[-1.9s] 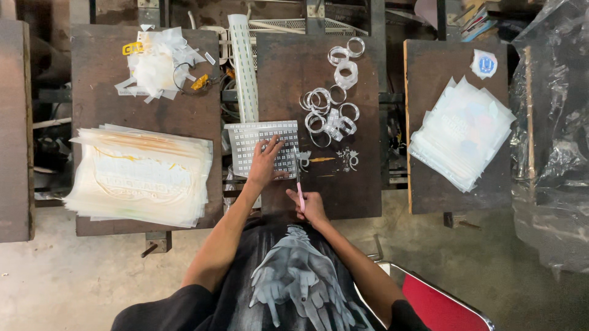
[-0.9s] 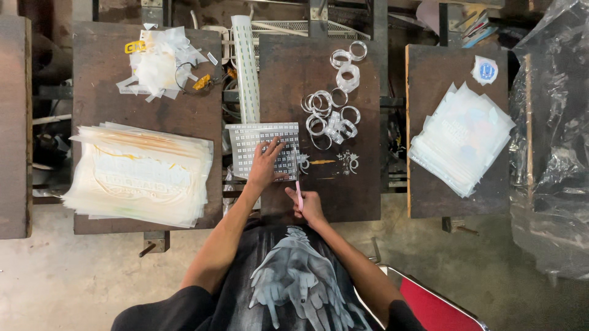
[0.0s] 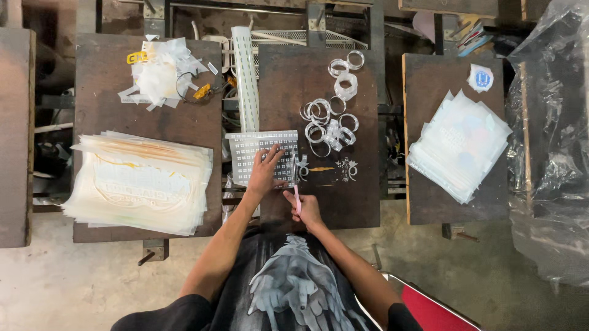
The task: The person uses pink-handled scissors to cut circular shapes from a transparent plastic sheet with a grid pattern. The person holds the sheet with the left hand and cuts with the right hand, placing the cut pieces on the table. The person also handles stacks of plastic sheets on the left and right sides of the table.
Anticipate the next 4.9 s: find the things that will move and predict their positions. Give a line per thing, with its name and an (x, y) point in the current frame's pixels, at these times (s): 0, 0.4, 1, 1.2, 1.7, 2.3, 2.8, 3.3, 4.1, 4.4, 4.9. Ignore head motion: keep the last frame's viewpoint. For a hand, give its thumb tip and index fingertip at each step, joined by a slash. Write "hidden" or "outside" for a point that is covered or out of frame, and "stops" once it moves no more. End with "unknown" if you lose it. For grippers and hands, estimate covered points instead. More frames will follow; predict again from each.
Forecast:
pink-handled scissors: (296, 190) (298, 189) (297, 187) (298, 186) (297, 183) (298, 180) (298, 178) (297, 177) (295, 173) (295, 172) (295, 168)
left hand: (285, 185)/(285, 150) (285, 185)/(284, 150) (284, 185)/(284, 149) (284, 184)/(284, 150) (284, 184)/(284, 149) (281, 183)/(282, 133) (281, 184)/(282, 132) (280, 184)/(281, 132) (279, 183)/(281, 133) (276, 173)/(281, 132) (280, 185)/(281, 132)
right hand: (282, 191)/(292, 207) (284, 190)/(295, 204) (281, 188)/(292, 201) (283, 186)/(293, 201) (281, 184)/(291, 198) (286, 183)/(294, 194) (284, 181)/(295, 194) (282, 180)/(292, 193) (282, 174)/(291, 188) (283, 176)/(291, 187) (281, 169)/(291, 182)

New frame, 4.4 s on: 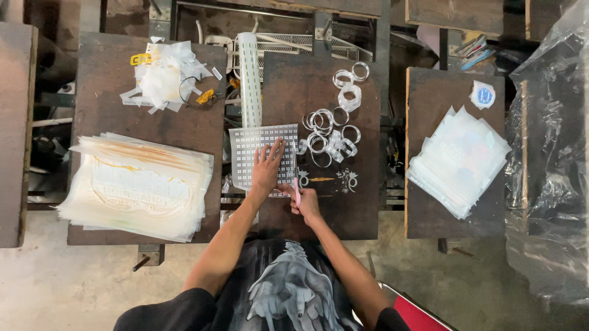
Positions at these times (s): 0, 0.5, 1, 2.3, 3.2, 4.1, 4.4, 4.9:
pink-handled scissors: (296, 184) (297, 180) (296, 179) (296, 173) (295, 167) (297, 163) (309, 161) (336, 171)
curled plastic strip: (302, 146) (303, 146) (301, 144) (303, 138) (304, 134) (301, 131) (310, 129) (312, 128)
left hand: (277, 183)/(284, 142) (281, 195)/(284, 143) (280, 194)/(284, 143) (277, 178)/(286, 141) (281, 194)/(285, 143) (282, 196)/(285, 142) (284, 197)/(287, 144) (301, 182)/(291, 147)
right hand: (284, 187)/(291, 198) (282, 181)/(292, 194) (281, 181)/(290, 194) (281, 172)/(290, 186) (282, 169)/(291, 182) (281, 165)/(292, 178) (294, 166)/(303, 178) (319, 168)/(332, 185)

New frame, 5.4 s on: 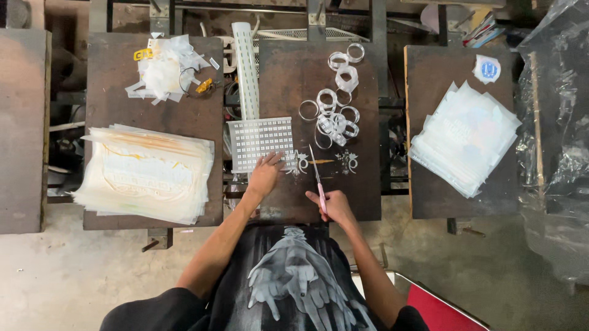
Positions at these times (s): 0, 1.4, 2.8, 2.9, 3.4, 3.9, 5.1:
pink-handled scissors: (319, 186) (306, 212) (306, 211) (306, 211) (305, 211) (305, 208) (304, 204)
transparent grid-patterned sheet: (262, 145) (270, 159) stops
left hand: (281, 175)/(285, 164) (294, 173)/(292, 157) stops
right hand: (305, 196)/(320, 209) (292, 215)/(304, 235) (292, 218)/(304, 234) (292, 218)/(304, 233) (292, 220)/(303, 232) (291, 213)/(302, 228) (290, 211)/(300, 224)

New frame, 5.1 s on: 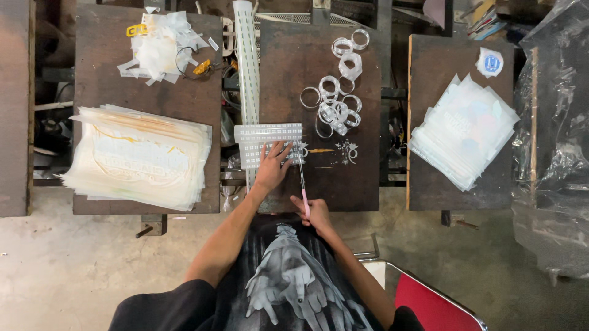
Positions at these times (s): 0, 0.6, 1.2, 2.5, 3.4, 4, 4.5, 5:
pink-handled scissors: (304, 192) (302, 188) (302, 185) (302, 182) (301, 178) (300, 175) stops
left hand: (292, 161)/(293, 144) (292, 161)/(293, 144) (292, 161)/(292, 144) (287, 152)/(289, 137) (288, 160)/(287, 127) stops
right hand: (289, 199)/(299, 212) (288, 194)/(298, 209) (289, 189)/(300, 205) (286, 187)/(297, 202) (287, 184)/(298, 199) (286, 181)/(297, 195) (288, 179)/(298, 193) (285, 175)/(297, 191)

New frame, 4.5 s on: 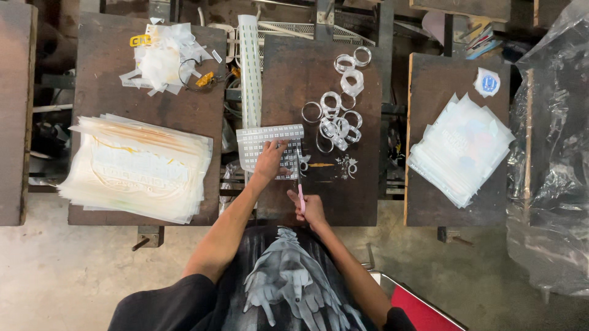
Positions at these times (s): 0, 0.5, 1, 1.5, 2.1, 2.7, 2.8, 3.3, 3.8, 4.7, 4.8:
pink-handled scissors: (300, 188) (300, 187) (300, 185) (301, 182) (301, 181) (300, 179) (300, 179) (299, 177) (299, 174) stops
curled plastic strip: hidden hidden hidden hidden hidden (306, 151) (307, 149) (305, 141) (303, 137) stops
left hand: (289, 175)/(286, 146) (288, 174)/(287, 143) (287, 174)/(288, 140) (290, 176)/(286, 129) stops
right hand: (288, 193)/(297, 208) (285, 190)/(296, 206) (285, 189)/(296, 203) (286, 186)/(298, 201) (285, 186)/(297, 200) (286, 183)/(297, 196) (286, 182)/(297, 196) (284, 179)/(295, 192) (286, 178)/(294, 188) stops

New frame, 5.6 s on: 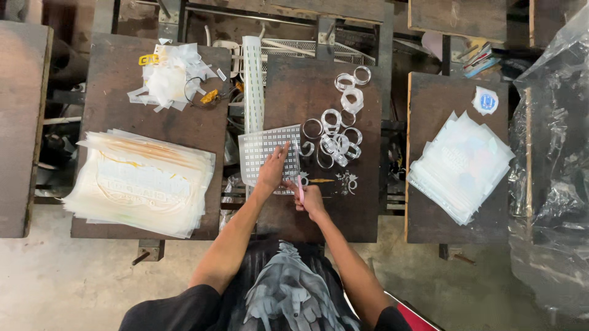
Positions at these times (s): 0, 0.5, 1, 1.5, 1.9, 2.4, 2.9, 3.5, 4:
pink-handled scissors: (300, 182) (299, 179) (300, 178) (299, 176) (299, 174) (298, 173) (299, 171) (299, 169) (301, 166)
curled plastic strip: (306, 148) (303, 141) (304, 141) (303, 139) (303, 139) (302, 139) (303, 137) (304, 135) (307, 126)
left hand: (283, 184)/(287, 142) (278, 174)/(286, 137) (278, 170)/(288, 137) (278, 169)/(287, 137) (279, 175)/(287, 136) (278, 173)/(287, 138) (281, 177)/(288, 138) (280, 175)/(287, 137) (288, 192)/(287, 137)
right hand: (286, 183)/(296, 197) (290, 185)/(295, 193) (289, 184)/(296, 192) (290, 182)/(295, 190) (289, 177)/(293, 185) (285, 174)/(288, 184) (286, 171)/(294, 185) (286, 168)/(295, 182) (286, 165)/(296, 180)

